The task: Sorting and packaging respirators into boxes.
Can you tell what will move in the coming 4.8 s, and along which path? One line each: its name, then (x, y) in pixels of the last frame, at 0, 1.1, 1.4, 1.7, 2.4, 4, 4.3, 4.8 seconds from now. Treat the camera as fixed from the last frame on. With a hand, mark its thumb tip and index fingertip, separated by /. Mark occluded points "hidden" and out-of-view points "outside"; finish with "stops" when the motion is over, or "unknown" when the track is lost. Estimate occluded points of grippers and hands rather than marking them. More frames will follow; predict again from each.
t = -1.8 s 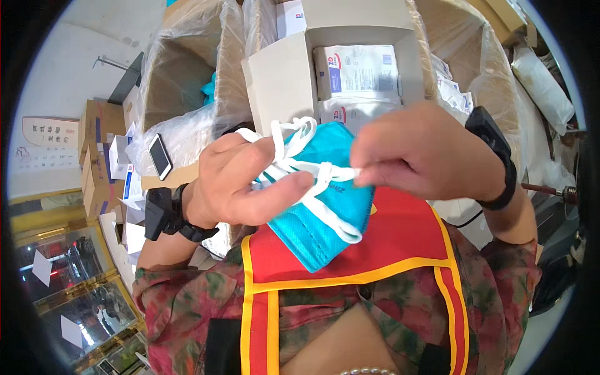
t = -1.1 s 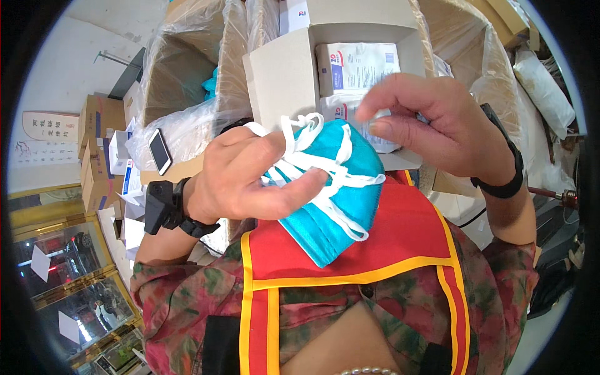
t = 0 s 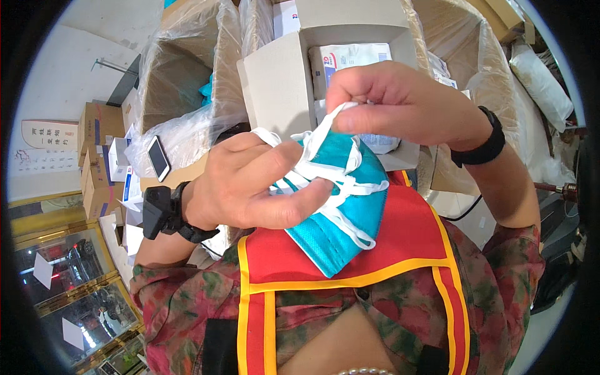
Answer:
stack of teal respirators: (333, 204) (263, 151) (147, 66) (144, 41) (152, 27) (172, 59) (159, 85) (139, 36)
bunch of white elastic straps: hidden hidden hidden (424, 102) (339, 156) hidden (382, 98) (314, 139)
left hand: (295, 187)/(323, 189) (229, 152)/(229, 124) (139, 85)/(131, 67) (133, 69)/(171, 21) (161, 36)/outside (150, 77)/(157, 60) (125, 75)/(175, 11) (135, 31)/outside
right hand: (339, 125)/(337, 131) (440, 170)/(450, 166) (516, 108)/(502, 118) (424, 62)/(417, 98) (317, 112)/(305, 152) (468, 137)/(463, 164) (373, 49)/(356, 92) (324, 83)/(289, 133)

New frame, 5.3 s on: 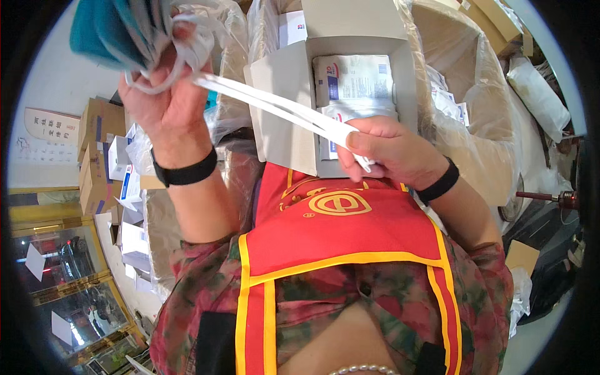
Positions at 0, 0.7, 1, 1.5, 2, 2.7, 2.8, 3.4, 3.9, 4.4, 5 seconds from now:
stack of teal respirators: (122, 33) (262, 151) (215, 85) (252, 96) (300, 120) (384, 86) (387, 83) (347, 69) (327, 142) (330, 207) (310, 77)
bunch of white elastic straps: (323, 127) (392, 191) (421, 208) (436, 217) hidden hidden hidden hidden hidden hidden hidden
bunch of white elastic straps: hidden hidden hidden hidden hidden hidden hidden hidden hidden (414, 294) (334, 126)
left hand: (128, 50)/(153, 18) (243, 149)/(238, 121) (198, 105)/(193, 89) (242, 102)/(240, 91) (283, 129)/(283, 109) (335, 153)/(336, 80) (336, 138)/(331, 62) (310, 96)/(332, 64) (306, 156)/(309, 127) (296, 251)/(288, 229) (288, 121)/(290, 97)
right hand: (347, 141)/(354, 170) (431, 211)/(430, 230) (458, 233)/(456, 249) (443, 210)/(440, 210) (448, 189)/(441, 190) (405, 79)/(393, 55) (402, 66)/(386, 44) (371, 120)/(354, 98) (371, 161)/(362, 150) (416, 320)/(398, 304) (328, 141)/(320, 135)

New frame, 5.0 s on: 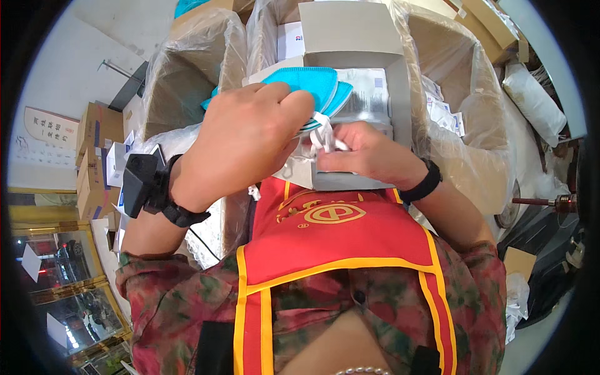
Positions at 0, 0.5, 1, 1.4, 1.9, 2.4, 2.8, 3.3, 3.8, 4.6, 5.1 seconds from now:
stack of teal respirators: (305, 94) (367, 154) (314, 231) (184, 130) (298, 88) (318, 156) (302, 211) (333, 96) (354, 115) (310, 168) (281, 203)
bunch of white elastic straps: (328, 141) (316, 228) (428, 318) (515, 210) (346, 151) (360, 170) (449, 267) (389, 151) (380, 169) (356, 213) (476, 252)
left hand: (284, 136)/(286, 115) (328, 197)/(333, 177) (264, 270)/(257, 263) (174, 176)/(163, 161) (284, 136)/(272, 116) (334, 165)/(326, 148) (266, 246)/(273, 230) (324, 115)/(311, 82) (328, 115)/(345, 91) (333, 224)/(350, 190) (245, 237)/(243, 220)
right hand: (322, 156)/(314, 150) (334, 268)/(329, 250) (428, 354)/(429, 337) (514, 224)/(493, 222) (325, 123)/(316, 117) (343, 204)/(346, 188) (449, 309)/(434, 300) (378, 125)/(360, 98) (377, 86)/(351, 87) (350, 250)/(329, 223) (469, 293)/(468, 277)

